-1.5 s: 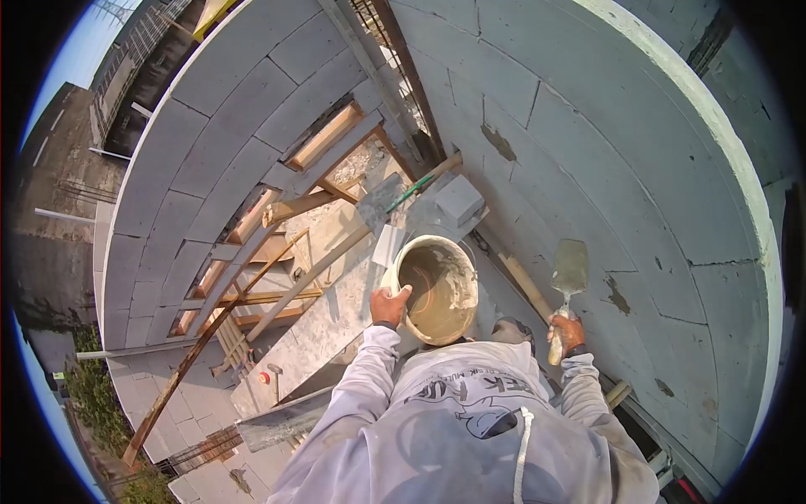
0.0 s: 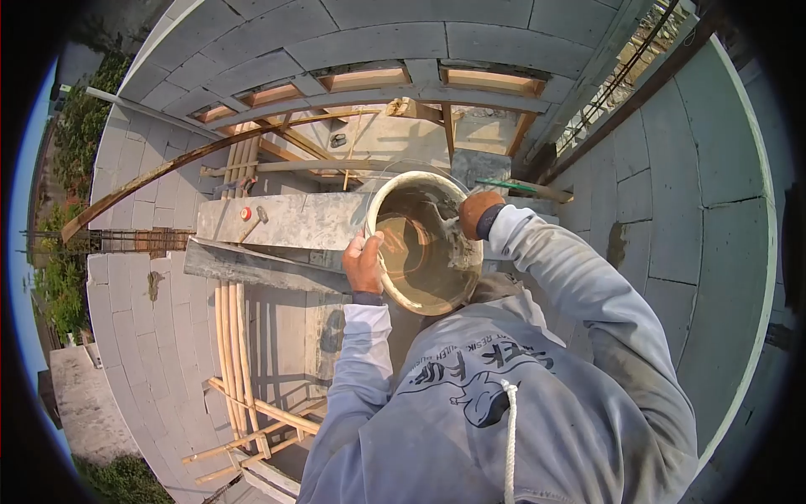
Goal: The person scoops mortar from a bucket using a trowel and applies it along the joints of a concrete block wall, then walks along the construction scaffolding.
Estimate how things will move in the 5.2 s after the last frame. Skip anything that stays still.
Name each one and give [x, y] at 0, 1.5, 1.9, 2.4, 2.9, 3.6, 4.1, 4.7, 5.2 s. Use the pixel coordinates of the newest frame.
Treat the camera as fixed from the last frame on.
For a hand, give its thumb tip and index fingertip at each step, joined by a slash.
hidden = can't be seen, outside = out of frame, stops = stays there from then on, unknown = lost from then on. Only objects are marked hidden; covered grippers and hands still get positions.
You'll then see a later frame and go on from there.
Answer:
white mortar bucket: [423, 243] [422, 280] [419, 273] [424, 275] [418, 271] [361, 246] [338, 268] [340, 346] [328, 311]
wooden-handled trowel: [451, 227] [407, 251] [414, 301] [434, 296] [413, 298] [350, 252] [361, 242] [428, 181] [382, 109]
left hand: [378, 236]/[383, 238] [378, 263]/[372, 275] [374, 266]/[369, 281] [384, 260]/[385, 268] [375, 264]/[383, 248] [303, 277]/[307, 258] [292, 292]/[297, 285] [309, 366]/[312, 361] [302, 337]/[299, 333]
right hand: [472, 225]/[472, 219] [419, 257]/[427, 252] [435, 302]/[440, 301] [458, 293]/[460, 292] [431, 314]/[442, 300] [360, 282]/[369, 285] [385, 284]/[393, 265] [438, 228]/[447, 216] [395, 148]/[408, 142]

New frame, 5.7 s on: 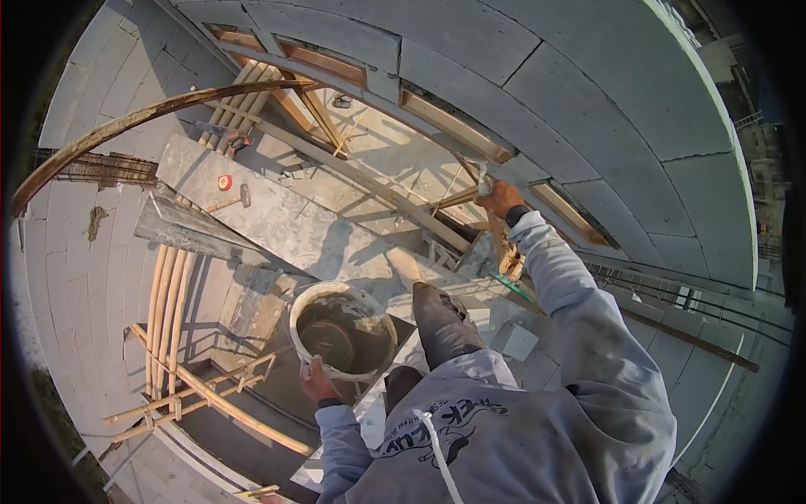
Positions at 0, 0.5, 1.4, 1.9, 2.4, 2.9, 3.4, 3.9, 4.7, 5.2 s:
white mortar bucket: [343, 333] [337, 285] [336, 260] [325, 266] [318, 265] [256, 261] [256, 281] [234, 288] stops
wooden-handled trowel: [477, 175] [447, 109] [446, 120] [466, 126] [496, 106] [324, 233] [249, 255] [266, 299] [241, 299] [231, 252]
left hand: [315, 358]/[313, 352] [313, 325]/[315, 335] [310, 294]/[305, 299] [302, 295]/[299, 311] [281, 282]/[282, 299] [216, 296]/[220, 289] [208, 319]/[211, 309] [182, 329]/[186, 311] [188, 328]/[189, 312] [192, 324]/[189, 297]
right hand: [476, 201]/[492, 196] [449, 128]/[460, 136] [444, 136]/[456, 132] [464, 142]/[476, 134] [494, 128]/[510, 121] [381, 263]/[370, 223] [257, 279]/[260, 278] [304, 324]/[303, 313] [282, 341]/[282, 333] [272, 293]/[262, 265]

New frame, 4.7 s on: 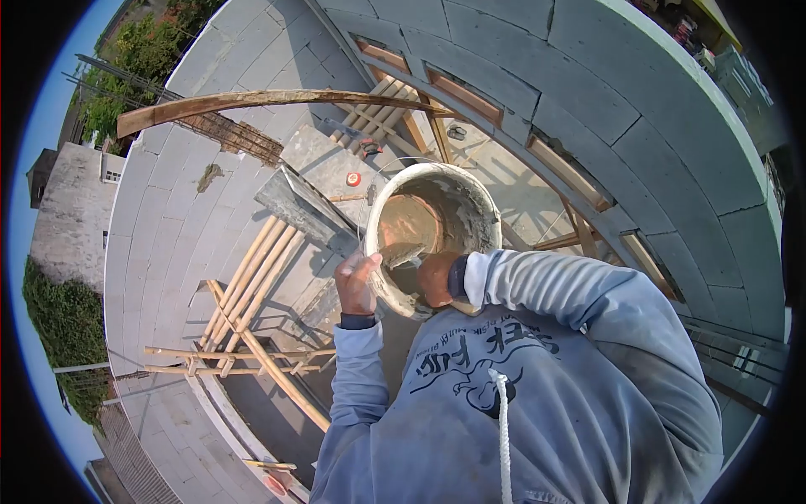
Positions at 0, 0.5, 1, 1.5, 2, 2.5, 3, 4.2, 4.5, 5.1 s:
white mortar bucket: [432, 236] [432, 235] [442, 238] [446, 230] [440, 230] [443, 230] [446, 230] [404, 219] [392, 247] [424, 246]
wooden-handled trowel: [409, 257] [415, 219] [428, 213] [433, 213] [449, 262] [431, 244] [452, 211] [418, 236] [558, 140] [727, 120]
left hand: [373, 260]/[375, 249] [380, 257]/[378, 238] [388, 242]/[386, 228] [394, 236]/[390, 225] [392, 238]/[385, 221] [399, 241]/[404, 239] [397, 241]/[395, 226] [343, 245]/[339, 224] [338, 262]/[342, 253] [377, 247]/[380, 237]
right hand: [435, 296]/[434, 291] [442, 256]/[437, 235] [462, 251]/[460, 233] [466, 250]/[463, 233] [471, 278]/[474, 275] [466, 273]/[460, 269] [476, 249]/[468, 246] [447, 236]/[436, 267] [589, 193]/[558, 193] [698, 134]/[713, 142]

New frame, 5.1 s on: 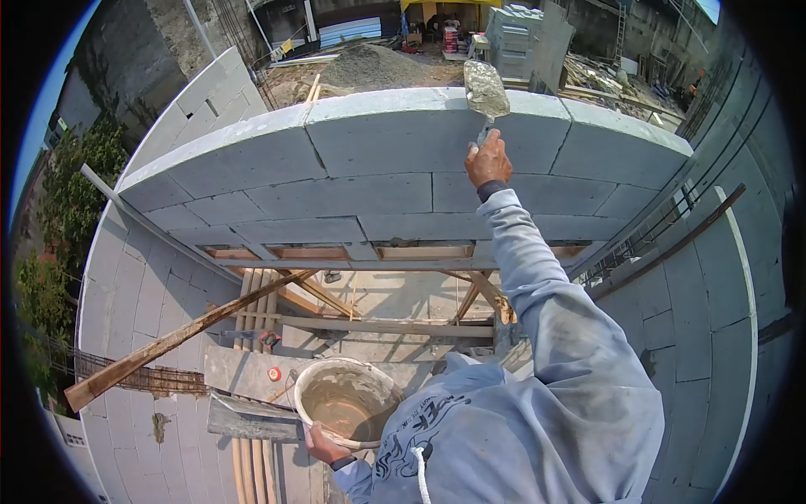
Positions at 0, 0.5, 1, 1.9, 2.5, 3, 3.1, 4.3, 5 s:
white mortar bucket: [348, 402] [357, 385] [363, 379] [368, 375] [370, 385] [365, 398] [363, 405] [337, 443] [319, 394]
wooden-handled trowel: [487, 108] [491, 145] [480, 98] [562, 116] [531, 113] [415, 96] [400, 93] [369, 234] [372, 211]
left hand: [314, 425]/[313, 416] [323, 404]/[326, 398] [329, 396]/[328, 388] [337, 393]/[330, 387] [341, 403]/[331, 397] [341, 422]/[333, 418] [340, 432]/[333, 429] [321, 467]/[326, 465] [308, 419]/[314, 422]
right hand: [472, 148]/[489, 138] [486, 188]/[497, 178] [488, 107]/[474, 123] [578, 141]/[585, 130] [549, 134]/[546, 119] [426, 129]/[436, 116] [403, 126]/[415, 114] [382, 261]/[387, 250] [379, 227]/[392, 221]

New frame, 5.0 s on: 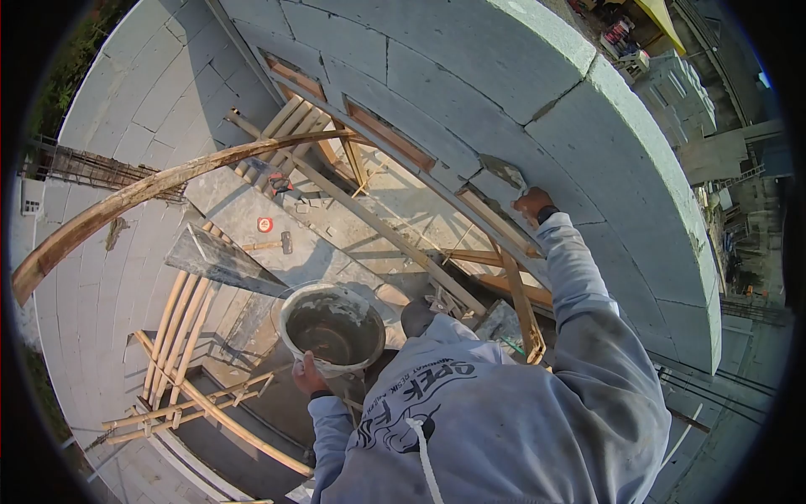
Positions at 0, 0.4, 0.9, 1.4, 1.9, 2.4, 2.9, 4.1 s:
white mortar bucket: [331, 329] [340, 324] [341, 323] [353, 319] [350, 322] [338, 320] [331, 322] [361, 377]
wooden-handled trowel: [514, 180] [507, 198] [498, 193] [503, 194] [499, 204] [518, 197] [375, 294] [352, 360]
left hand: [307, 354]/[311, 357] [315, 347]/[316, 351] [312, 346]/[314, 357] [323, 339]/[321, 352] [323, 345]/[319, 355] [306, 354]/[308, 353] [300, 355]/[305, 360] [325, 404]/[329, 399]
right hand: [511, 205]/[523, 206] [495, 220]/[508, 219] [491, 221]/[504, 212] [495, 221]/[509, 209] [494, 237]/[507, 224] [502, 226]/[518, 215] [423, 307]/[415, 293] [357, 368]/[359, 356]

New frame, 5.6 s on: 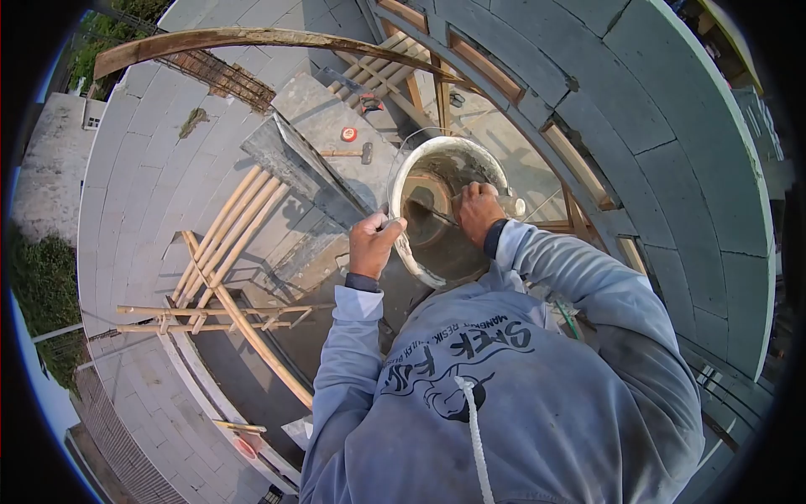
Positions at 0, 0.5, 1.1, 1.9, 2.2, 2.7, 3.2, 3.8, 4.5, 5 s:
white mortar bucket: [447, 210] [443, 216] [437, 218] [434, 222] [431, 223] [428, 221] [428, 222] [418, 220] [393, 246] [428, 203]
wooden-handled trowel: [447, 214] [437, 249] [419, 231] [432, 251] [413, 254] [402, 226] [430, 198] [438, 201] [579, 122] [589, 79]
left hand: [400, 221]/[399, 222] [393, 231]/[391, 240] [379, 244]/[380, 249] [373, 247]/[373, 251] [373, 252]/[372, 256] [369, 252]/[369, 248] [369, 255]/[371, 251] [359, 246]/[363, 253] [361, 265]/[360, 263] [398, 227]/[397, 236]
right hand: [469, 218]/[470, 204] [455, 255]/[457, 246] [453, 247]/[453, 237] [458, 266]/[461, 260] [434, 281]/[439, 271] [413, 269]/[417, 262] [433, 238]/[434, 236] [453, 250]/[464, 227] [574, 139]/[584, 143] [589, 91]/[600, 103]

